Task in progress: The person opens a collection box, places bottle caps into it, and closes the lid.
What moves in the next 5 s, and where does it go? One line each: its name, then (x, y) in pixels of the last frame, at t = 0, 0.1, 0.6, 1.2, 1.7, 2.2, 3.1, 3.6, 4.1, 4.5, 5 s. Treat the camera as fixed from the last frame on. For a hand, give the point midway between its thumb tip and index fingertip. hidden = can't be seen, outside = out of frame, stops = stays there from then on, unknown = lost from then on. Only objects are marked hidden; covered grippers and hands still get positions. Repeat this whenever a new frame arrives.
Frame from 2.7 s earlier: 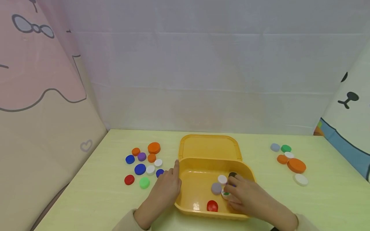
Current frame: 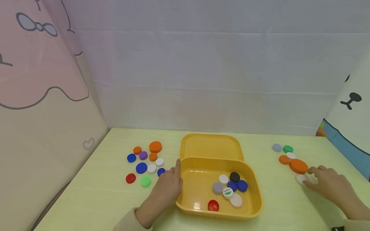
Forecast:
wide white bottle cap: (302, 180) (302, 180) (303, 180) (302, 180) (302, 180) (297, 176) (260, 171) (235, 181) (224, 191) (222, 194) (223, 199)
right hand: (306, 179) (307, 180) (305, 183) (302, 183) (301, 183) (297, 180) (260, 176) (235, 184) (225, 192) (222, 196) (223, 197)

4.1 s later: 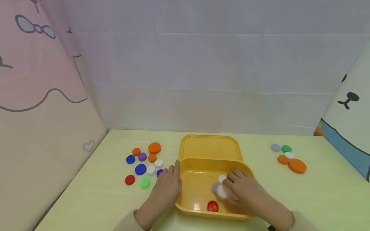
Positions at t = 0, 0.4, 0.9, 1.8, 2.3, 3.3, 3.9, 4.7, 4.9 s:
wide white bottle cap: (224, 191) (222, 195) (222, 199) stops
right hand: (225, 192) (222, 196) (222, 197) (244, 175) (267, 166) (297, 166) stops

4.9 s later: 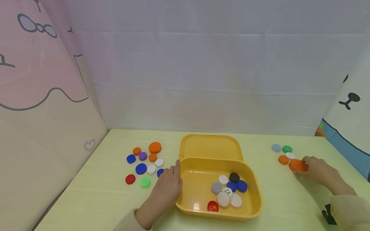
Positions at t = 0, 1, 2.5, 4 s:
large orange bottle cap: (296, 165) (285, 162) (225, 179) (221, 179)

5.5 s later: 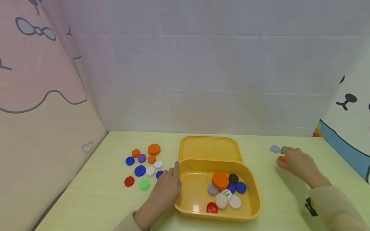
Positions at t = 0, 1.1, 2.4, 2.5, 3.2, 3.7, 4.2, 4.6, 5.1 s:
small orange bottle cap: (282, 160) (282, 161) (262, 161) (259, 163) (240, 188) (239, 192) stops
right hand: (279, 159) (283, 165) (264, 165) (260, 167) (240, 191) (240, 196) (240, 196) (240, 187) (257, 166)

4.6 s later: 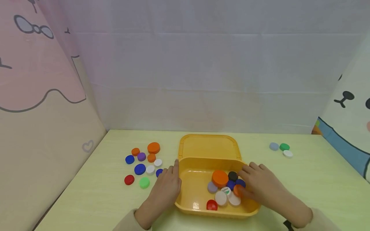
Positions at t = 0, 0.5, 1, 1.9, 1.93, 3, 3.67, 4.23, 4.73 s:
small white bottle cap: (288, 153) (288, 153) (288, 153) (287, 153) (287, 153) (286, 153) (263, 154) (238, 177) (234, 192)
right hand: (239, 185) (256, 163) (276, 155) (288, 154) (288, 154) (285, 154) (264, 158) (238, 181) (231, 196)

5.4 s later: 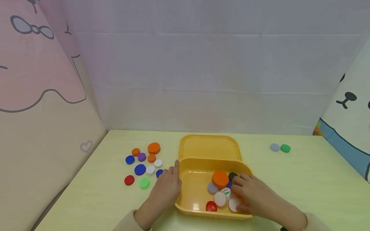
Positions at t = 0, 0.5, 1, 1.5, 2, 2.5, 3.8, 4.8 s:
pale blue-grey bottle cap: (275, 148) (275, 148) (275, 148) (275, 148) (275, 148) (275, 148) (274, 146) (266, 150)
right hand: (234, 203) (233, 197) (237, 181) (251, 160) (263, 149) (272, 144) (275, 147) (268, 152)

